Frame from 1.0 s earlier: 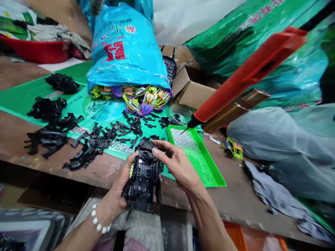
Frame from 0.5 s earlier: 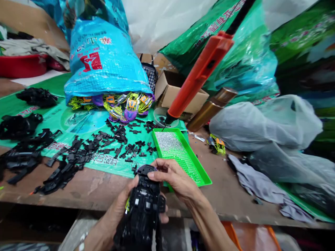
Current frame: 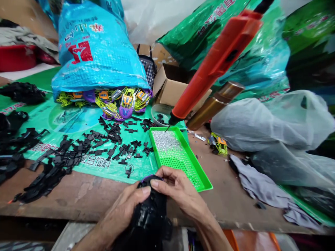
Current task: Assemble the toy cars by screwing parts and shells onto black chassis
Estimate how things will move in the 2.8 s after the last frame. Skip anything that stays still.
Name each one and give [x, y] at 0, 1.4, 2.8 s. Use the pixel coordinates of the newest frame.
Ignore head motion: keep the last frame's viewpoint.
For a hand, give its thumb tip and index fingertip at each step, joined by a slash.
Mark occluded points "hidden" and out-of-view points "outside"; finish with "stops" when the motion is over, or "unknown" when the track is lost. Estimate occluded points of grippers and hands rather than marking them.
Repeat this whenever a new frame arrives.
black toy car chassis: [147, 216] [135, 222] [139, 196]
left hand: [149, 184]/[157, 184] [143, 179]/[152, 182] [136, 163]/[150, 171]
right hand: [151, 184]/[157, 186] [153, 186]/[145, 185] [175, 109]/[191, 90]

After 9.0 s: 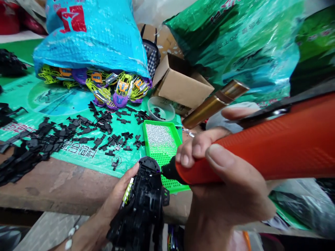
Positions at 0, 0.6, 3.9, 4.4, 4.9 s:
right hand: [207, 143]/[229, 128] [225, 136]/[265, 108] [211, 140]/[241, 111] [207, 143]/[242, 117] [203, 143]/[240, 115]

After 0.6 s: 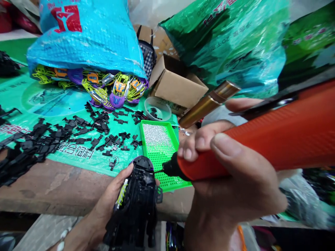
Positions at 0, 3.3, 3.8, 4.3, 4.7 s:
black toy car chassis: [136, 204] hidden hidden hidden [124, 202]
orange electric screwdriver: [267, 139] hidden hidden [289, 122] [262, 139]
right hand: [214, 133]/[249, 107] [201, 137]/[229, 110] [198, 140]/[230, 116] [195, 140]/[229, 114] [214, 127]/[235, 109]

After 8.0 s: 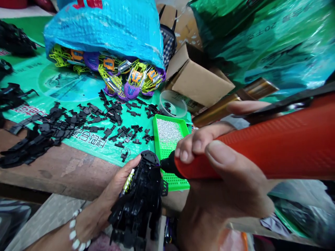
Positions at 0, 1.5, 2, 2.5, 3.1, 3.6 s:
orange electric screwdriver: [267, 143] outside [317, 135] outside hidden [281, 112]
right hand: [206, 139]/[239, 106] [237, 135]/[253, 130] [225, 133]/[242, 127] [239, 126]/[267, 117] [212, 119]/[240, 97] [200, 119]/[226, 99]

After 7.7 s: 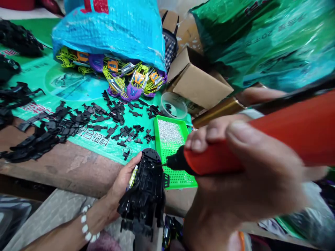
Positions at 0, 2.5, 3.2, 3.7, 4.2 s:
orange electric screwdriver: hidden [319, 171] [319, 168] [250, 132] [261, 122]

